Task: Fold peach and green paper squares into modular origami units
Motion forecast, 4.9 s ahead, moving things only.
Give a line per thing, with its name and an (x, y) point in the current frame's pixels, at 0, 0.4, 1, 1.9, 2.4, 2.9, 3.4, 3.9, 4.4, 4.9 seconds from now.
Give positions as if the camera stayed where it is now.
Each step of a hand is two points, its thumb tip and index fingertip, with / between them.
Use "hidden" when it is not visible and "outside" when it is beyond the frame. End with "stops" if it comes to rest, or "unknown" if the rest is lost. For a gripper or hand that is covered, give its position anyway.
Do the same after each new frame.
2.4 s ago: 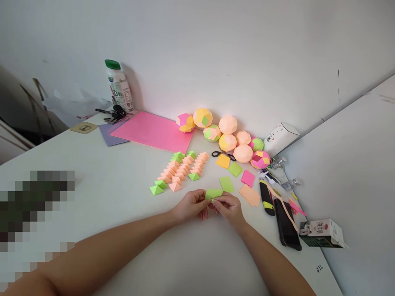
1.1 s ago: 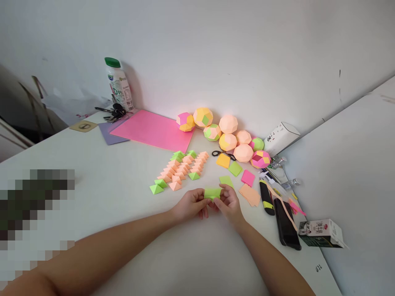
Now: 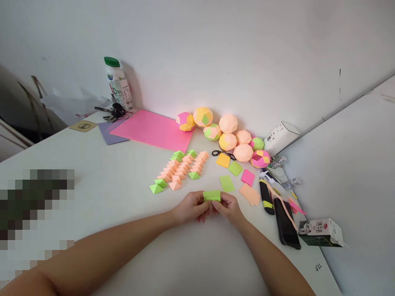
left hand: (213, 202)/(209, 209) (213, 204)/(210, 211) (213, 200)/(210, 205) (211, 194)/(202, 194) (210, 192)/(206, 192) (212, 203)/(215, 194) (211, 204)/(213, 208) (214, 201)/(211, 199) (213, 195)/(208, 201) (210, 190)/(204, 197)
right hand: (213, 202)/(213, 205) (216, 204)/(217, 205) (215, 200)/(216, 207) (215, 200)/(215, 203) (218, 199)/(215, 191) (220, 194)/(217, 186) (217, 195)/(219, 187) (215, 198)/(215, 194) (215, 199)/(214, 193) (211, 207)/(209, 196)

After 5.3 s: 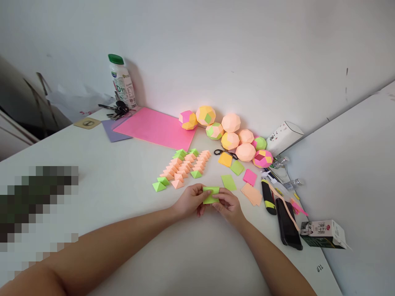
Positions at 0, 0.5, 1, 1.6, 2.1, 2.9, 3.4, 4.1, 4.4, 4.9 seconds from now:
left hand: (213, 190)/(208, 195) (217, 200)/(213, 203) (217, 200)/(211, 205) (215, 197)/(213, 201) (216, 199)/(215, 200) (215, 199)/(212, 205) stops
right hand: (214, 204)/(212, 198) (216, 199)/(216, 203) (217, 199)/(217, 201) (218, 197)/(220, 192) (217, 198)/(214, 202) stops

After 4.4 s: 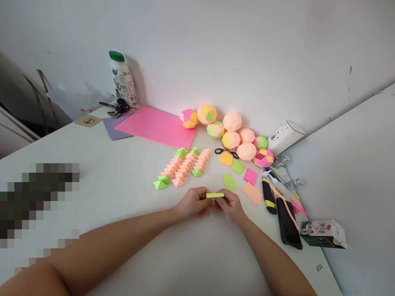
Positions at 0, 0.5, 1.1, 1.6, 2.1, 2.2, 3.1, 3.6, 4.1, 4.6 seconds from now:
left hand: (217, 198)/(212, 202) (218, 199)/(212, 202) (217, 199)/(212, 203) (216, 200)/(211, 205) (213, 204)/(211, 204) (212, 205)/(211, 205) (211, 205)/(211, 205) (211, 204)/(211, 204) (212, 199)/(208, 199) (214, 191)/(207, 192)
right hand: (217, 197)/(215, 201) (218, 195)/(217, 203) (218, 196)/(217, 203) (218, 197)/(216, 202) (216, 200)/(216, 202) (215, 202)/(216, 202) (215, 202)/(215, 202) (218, 199)/(217, 199) (221, 195)/(219, 197) (220, 201)/(223, 194)

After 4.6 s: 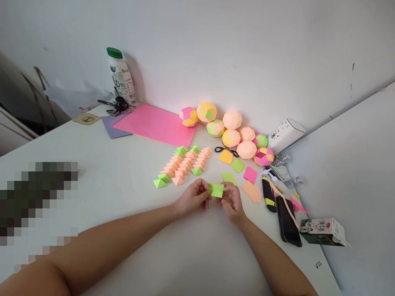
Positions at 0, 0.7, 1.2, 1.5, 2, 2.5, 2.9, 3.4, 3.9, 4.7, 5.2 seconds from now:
green paper square: (217, 191) (219, 193) (215, 198) (215, 196) (212, 194) (212, 195) (212, 197) (211, 198) (214, 197) (214, 200) (215, 201)
left hand: (214, 190)/(207, 190) (218, 198)/(216, 199) (216, 197)/(216, 192) (215, 197)/(220, 188) (214, 197)/(221, 191) (214, 198)/(222, 195) (214, 199)/(222, 197) (214, 201)/(220, 201) (215, 199)/(218, 199) (215, 195)/(215, 192) (215, 195)/(213, 195)
right hand: (220, 199)/(223, 192) (219, 195)/(220, 199) (218, 196)/(221, 201) (219, 196)/(218, 198) (219, 195)/(220, 194) (219, 195)/(219, 194) (219, 195)/(219, 195) (220, 195)/(220, 196) (218, 197)/(216, 193) (216, 196)/(213, 193) (217, 197)/(215, 197)

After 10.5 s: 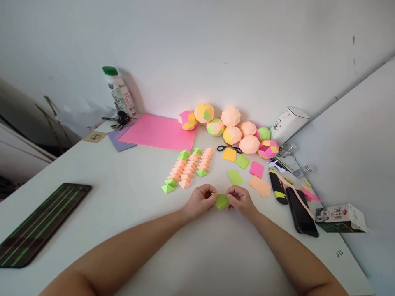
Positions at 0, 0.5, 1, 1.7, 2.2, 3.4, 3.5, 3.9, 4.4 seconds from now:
green paper square: (222, 201) (220, 200) (221, 201) (219, 197) (219, 199) (220, 193) stops
left hand: (219, 195)/(215, 197) (219, 193)/(214, 196) (216, 189)/(212, 194) (217, 188)/(213, 184) (220, 190)/(216, 191) (221, 197)/(223, 186) (221, 198)/(224, 186) (221, 197)/(224, 186) (223, 196)/(230, 197)
right hand: (226, 196)/(228, 199) (230, 194)/(231, 197) (226, 197)/(229, 198) (226, 197)/(224, 196) (222, 198)/(223, 194) (224, 197)/(224, 198) (224, 197)/(223, 199) (225, 196)/(225, 200) (225, 194)/(226, 190)

